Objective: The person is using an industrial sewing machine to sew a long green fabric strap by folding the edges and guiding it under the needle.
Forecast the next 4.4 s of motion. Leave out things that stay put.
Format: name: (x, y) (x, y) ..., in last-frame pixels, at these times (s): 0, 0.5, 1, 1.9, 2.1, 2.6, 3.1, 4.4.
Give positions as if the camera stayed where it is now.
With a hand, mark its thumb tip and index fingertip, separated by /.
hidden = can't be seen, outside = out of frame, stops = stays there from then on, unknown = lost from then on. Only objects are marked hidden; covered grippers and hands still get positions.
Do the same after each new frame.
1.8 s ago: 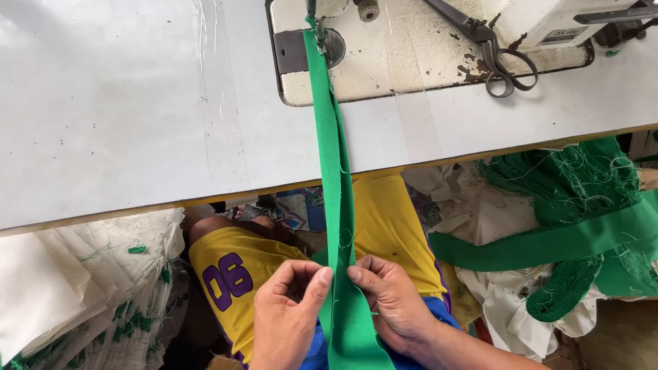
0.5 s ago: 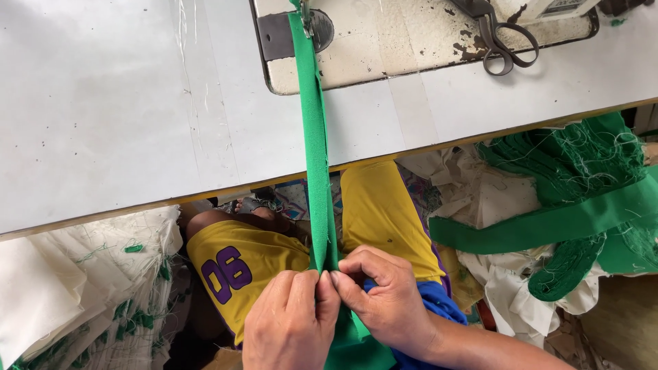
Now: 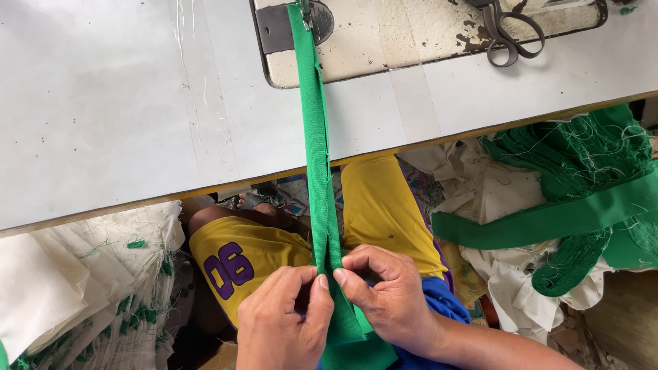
long green fabric strap: (320, 190) (321, 192) (321, 196) (323, 196) (323, 197) (317, 188) (326, 175) (321, 109)
left hand: (321, 279)/(319, 284) (319, 276)/(319, 279) (323, 274)/(320, 280) (336, 279)/(327, 274) (338, 279)/(327, 272) (331, 277)/(317, 269) (336, 268)/(336, 281) (324, 163)/(311, 176)
right hand: (339, 272)/(342, 276) (337, 273)/(341, 278) (337, 267)/(344, 280) (340, 276)/(338, 279) (339, 276)/(336, 277) (350, 284)/(324, 276) (342, 267)/(338, 259) (365, 250)/(364, 257)

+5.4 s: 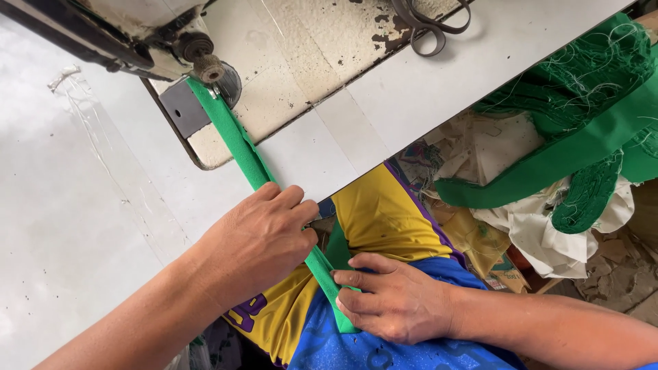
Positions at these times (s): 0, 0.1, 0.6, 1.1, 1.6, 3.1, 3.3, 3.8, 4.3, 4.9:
long green fabric strap: (260, 177) (261, 179) (264, 185) (268, 207) (274, 205) (267, 200) (268, 202) (260, 193) (261, 201) (272, 215)
left hand: (300, 232)/(285, 254) (304, 234)/(292, 257) (310, 248)/(300, 263) (239, 176)/(234, 188) (254, 166)/(238, 192) (231, 170)/(234, 191) (236, 168)/(235, 193) (250, 171)/(226, 142) (221, 139)/(238, 131) (272, 187)/(246, 151)
right hand: (347, 308)/(344, 305) (346, 303)/(345, 303) (339, 318)/(329, 312) (325, 314)/(335, 317) (325, 308)/(343, 306) (305, 322)/(333, 319) (309, 316)/(334, 313) (312, 315)/(333, 311) (312, 332)/(333, 326) (325, 326)/(319, 318)

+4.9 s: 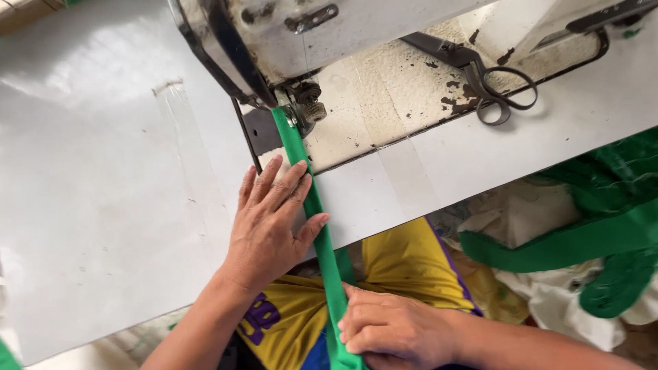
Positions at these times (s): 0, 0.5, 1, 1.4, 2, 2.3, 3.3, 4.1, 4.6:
long green fabric strap: (324, 242) (312, 208) (312, 217) (313, 216) (318, 211) (317, 212) (309, 193) (306, 186) (303, 180)
left hand: (325, 215)/(308, 177) (325, 209)/(306, 182) (318, 187)/(298, 156) (312, 173)/(297, 150) (316, 218)/(304, 184) (321, 223)/(308, 185) (309, 178)/(295, 152) (310, 189)/(297, 177) (296, 172)/(295, 169)
right hand: (362, 360)/(354, 351) (352, 344)/(342, 341) (343, 326)/(333, 314) (333, 302)/(335, 302) (346, 303)/(350, 300) (347, 302)/(349, 299) (321, 243)/(322, 238) (325, 224)/(318, 219) (309, 196)/(308, 196)

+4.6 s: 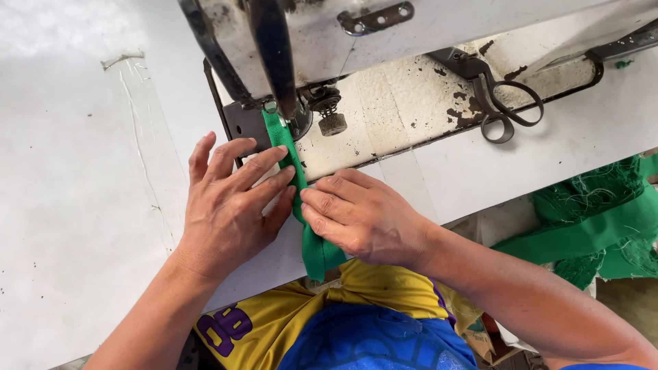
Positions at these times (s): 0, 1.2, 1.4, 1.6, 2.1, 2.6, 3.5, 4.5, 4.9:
long green fabric strap: (300, 190) (297, 190) (306, 199) (308, 205) (316, 222) (329, 268) (331, 274) (329, 297) (328, 291)
left hand: (290, 180)/(289, 176) (274, 134)/(265, 137) (273, 136)/(268, 136) (272, 139)/(269, 122) outside/(323, 299) outside outside outside outside
right hand: (310, 211)/(306, 210) (288, 152)/(287, 155) (295, 157)/(284, 149) (304, 159)/(287, 148) (332, 322)/(324, 306) (380, 350)/(386, 357) outside outside outside

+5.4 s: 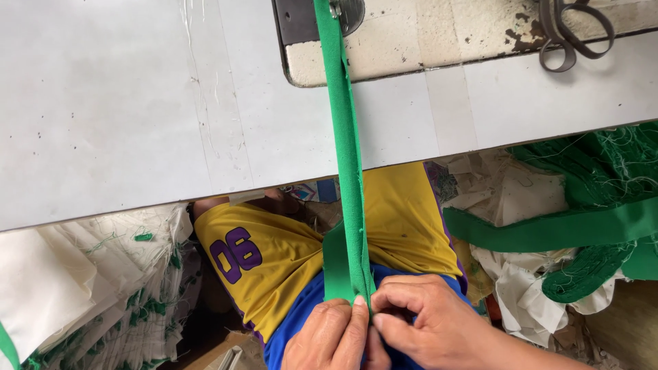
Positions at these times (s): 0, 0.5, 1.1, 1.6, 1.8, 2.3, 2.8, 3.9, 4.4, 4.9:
long green fabric strap: (351, 185) (354, 200) (365, 204) (365, 197) (368, 198) (368, 196) (369, 196) (375, 215) (375, 209) (367, 206)
left hand: (359, 317)/(362, 300) (361, 302)/(360, 306) (362, 169)/(338, 191) (358, 168)/(333, 179) (366, 169)/(339, 180) (356, 161)/(345, 177) (353, 172)/(347, 182) (360, 178)/(350, 197) (360, 171)/(354, 190) (355, 176)/(346, 193)
right hand: (377, 313)/(382, 324) (387, 302)/(375, 290) (388, 294)/(371, 289) (387, 288)/(377, 287) (386, 288)/(379, 287) (387, 270)/(398, 274) (400, 278)/(399, 281) (396, 281)/(388, 273) (401, 286)/(389, 276) (395, 287)/(383, 284)

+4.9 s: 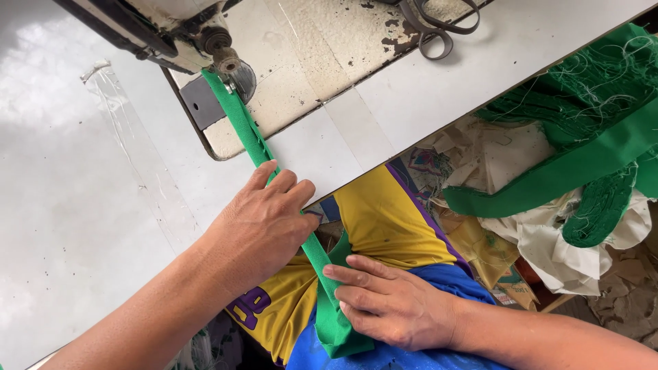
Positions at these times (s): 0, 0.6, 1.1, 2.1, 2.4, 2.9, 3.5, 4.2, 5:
long green fabric strap: (311, 244) (288, 207) (287, 202) (282, 202) (280, 202) (289, 203) (284, 214) (279, 200) (264, 171)
left hand: (294, 220)/(293, 237) (246, 158)/(258, 148) (251, 141)/(231, 164) (253, 145)/(252, 127) (238, 127)/(233, 130) (256, 144)/(255, 128) (283, 183)/(257, 139) (293, 213)/(276, 176) (277, 173)/(258, 147)
right hand: (352, 311)/(346, 309) (342, 315)/(346, 308) (339, 310)/(347, 307) (337, 321)/(335, 316) (346, 347)/(326, 330) (342, 312)/(340, 306) (345, 321)/(338, 315) (342, 322)/(329, 316) (319, 293)/(307, 284)

